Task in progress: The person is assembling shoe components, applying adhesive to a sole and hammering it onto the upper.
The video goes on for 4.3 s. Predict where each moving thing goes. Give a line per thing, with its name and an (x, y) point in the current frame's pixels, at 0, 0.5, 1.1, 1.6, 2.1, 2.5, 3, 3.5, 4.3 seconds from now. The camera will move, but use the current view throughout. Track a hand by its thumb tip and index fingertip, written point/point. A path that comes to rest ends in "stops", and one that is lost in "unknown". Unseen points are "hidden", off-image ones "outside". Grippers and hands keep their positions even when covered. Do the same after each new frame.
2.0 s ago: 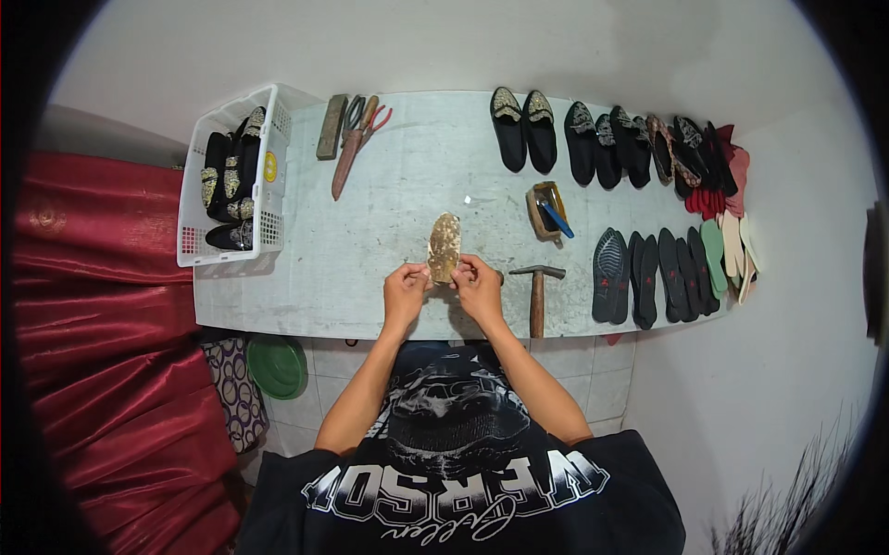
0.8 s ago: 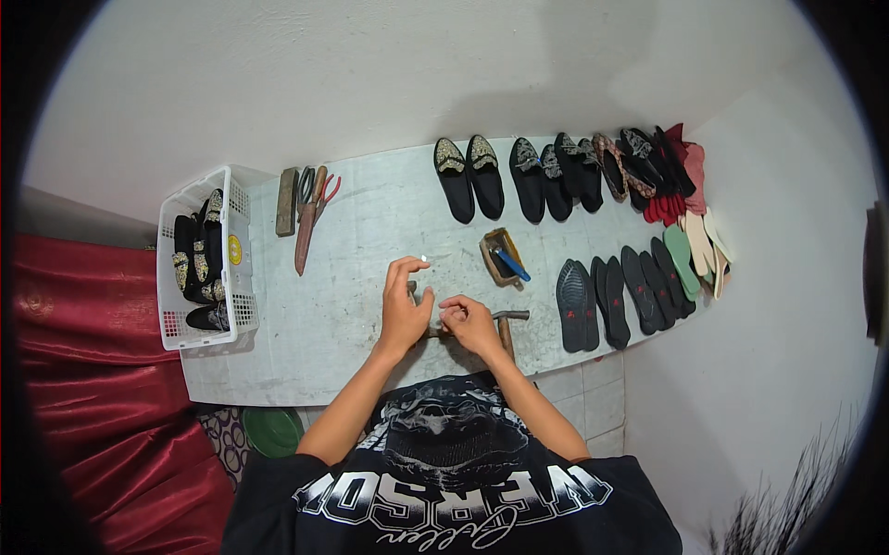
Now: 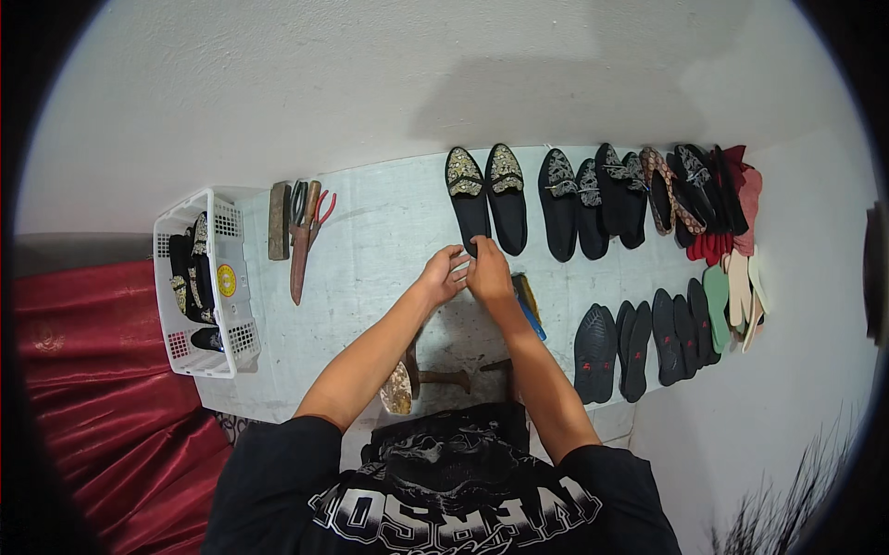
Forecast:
black loafer upper with gold trim: (468, 200) (450, 246) (500, 372) (412, 333) (402, 349) (412, 365) (410, 370) (406, 372) (399, 389)
left hand: (458, 246)/(464, 249) (462, 282)/(458, 269) (473, 416)/(455, 359) (387, 354)/(382, 325) (398, 376)/(382, 356) (416, 397)/(396, 368) (401, 382)/(390, 354) (398, 384)/(387, 358) (464, 439)/(470, 434)
right hand: (476, 258)/(475, 239) (449, 323)/(454, 302) (558, 347)/(517, 333) (451, 283)/(420, 282) (404, 308)/(399, 311) (411, 347)/(420, 329) (423, 379)/(438, 347) (422, 381)/(434, 351) (482, 407)/(495, 383)

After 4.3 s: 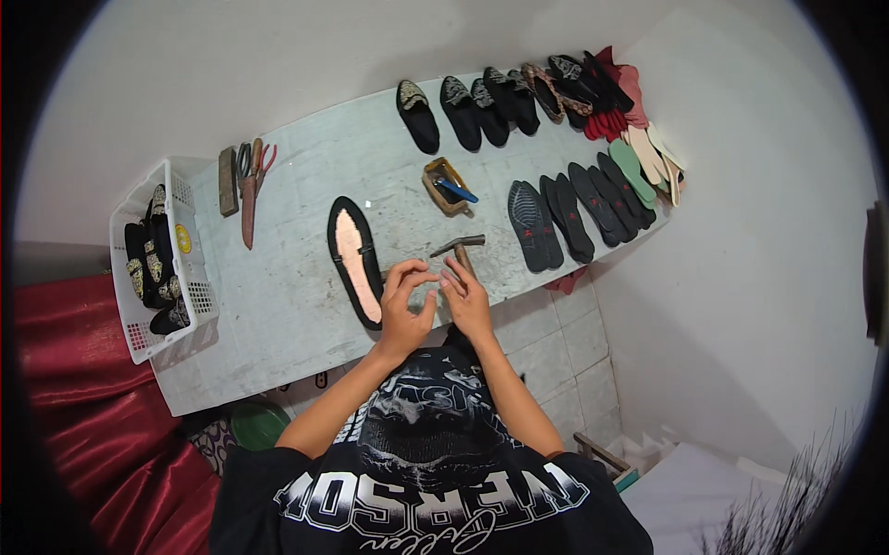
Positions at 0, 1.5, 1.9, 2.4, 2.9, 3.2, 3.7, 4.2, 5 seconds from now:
black rubber sole: (532, 226) (447, 267) (445, 291) (454, 274) (450, 276) (450, 278) (451, 278) (448, 279) (445, 282)
blue-handled glue brush: (456, 189) (456, 189) (456, 189) (456, 189) (457, 191) (452, 186) (472, 197) (482, 255) (484, 247)
wooden-handled hammer: (463, 257) (463, 257) (482, 256) (505, 241) stops
left hand: (431, 292)/(434, 278) (452, 294)/(449, 280) (433, 313)/(434, 299) (438, 296)/(436, 279) (422, 315)/(409, 289) stops
right hand: (442, 283)/(447, 259) (463, 280)/(465, 270) (470, 266)/(481, 254) (475, 274)/(460, 248) (459, 208)/(459, 191) (447, 195)/(442, 182) (478, 204)/(475, 193) (496, 248)/(493, 248) (480, 241)/(484, 241)

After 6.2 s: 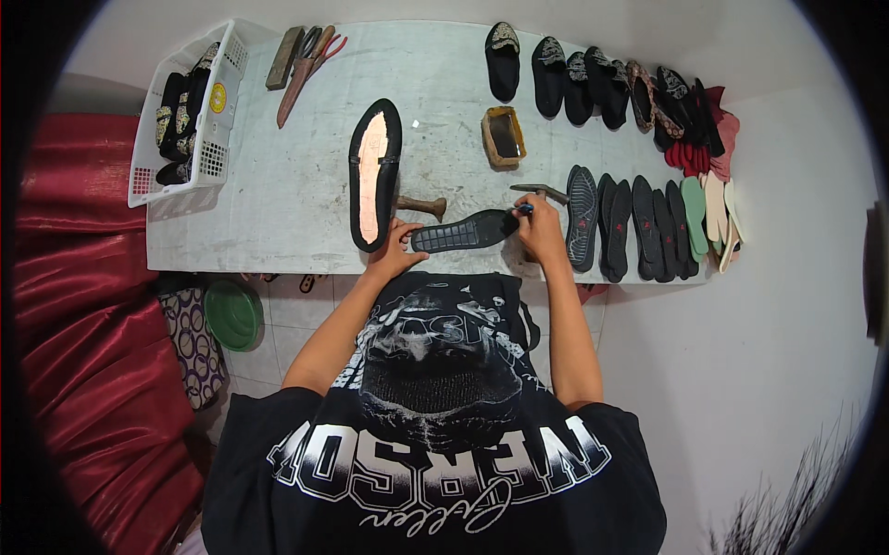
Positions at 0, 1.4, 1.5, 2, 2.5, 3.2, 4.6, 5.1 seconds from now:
blue-handled glue brush: (521, 211) (506, 214) (493, 221) (495, 215) (504, 229) (490, 244) (527, 214) (526, 219)
right hand: (518, 212)/(517, 205) (501, 208)/(506, 206) (489, 217)/(494, 214) (488, 213)/(495, 211) (495, 223)/(503, 225) (481, 245)/(488, 241) (517, 211)/(526, 212) (515, 217)/(523, 215)

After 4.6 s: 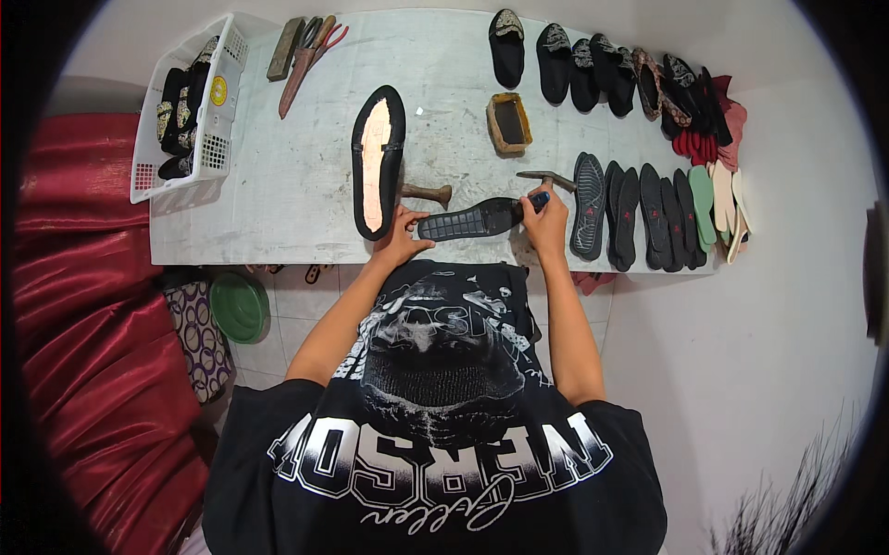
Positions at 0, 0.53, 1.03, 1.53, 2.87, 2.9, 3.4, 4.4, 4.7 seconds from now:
blue-handled glue brush: (533, 203) (533, 207) (523, 211) (528, 208) (550, 212) (548, 214) (544, 220) (502, 238) (544, 214)
right hand: (524, 200)/(533, 200) (522, 206)/(529, 204) (511, 209)/(518, 208) (520, 205)/(527, 206) (540, 203)/(548, 208) (538, 205)/(546, 209) (533, 213)/(541, 215) (493, 234)/(500, 236) (531, 206)/(539, 211)

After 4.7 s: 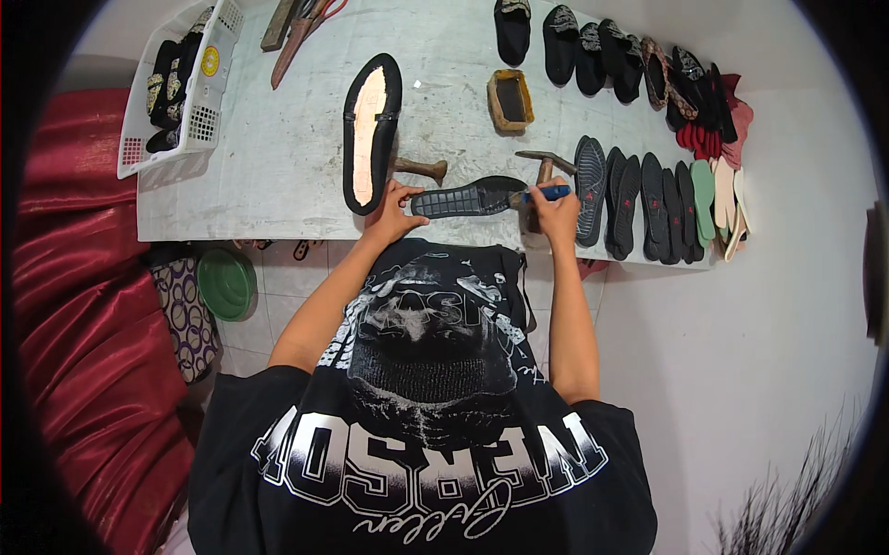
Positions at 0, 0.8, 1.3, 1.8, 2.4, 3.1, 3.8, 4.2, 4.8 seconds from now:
blue-handled glue brush: (542, 194) (486, 208) (482, 210) (500, 219) (527, 200) (497, 203) (480, 212) (486, 211) (469, 218)
right hand: (528, 186)/(536, 191) (481, 207)/(486, 202) (477, 207)/(480, 202) (489, 217)/(497, 215) (518, 196)/(528, 198) (491, 191)/(500, 200) (472, 198)/(479, 214) (480, 198)/(486, 215) (470, 203)/(475, 219)

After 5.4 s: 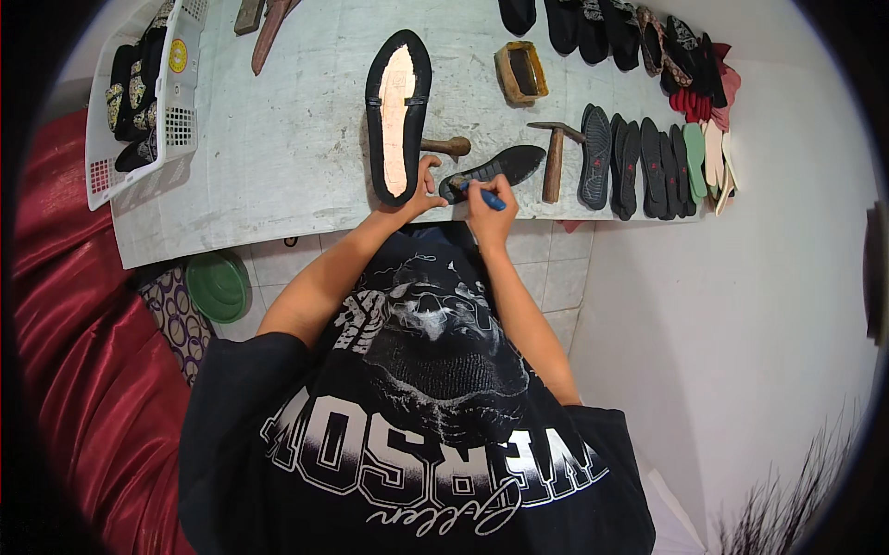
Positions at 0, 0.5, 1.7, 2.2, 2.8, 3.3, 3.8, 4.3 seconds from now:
blue-handled glue brush: (483, 194) (483, 189) (468, 194) (467, 205) (484, 188) (469, 195) (472, 201) (479, 202)
right hand: (478, 181)/(486, 195) (472, 179)/(482, 189) (458, 182)/(470, 190) (454, 194)/(465, 201) (468, 176)/(480, 189) (459, 182)/(474, 195) (461, 189)/(471, 202) (462, 189)/(472, 202)

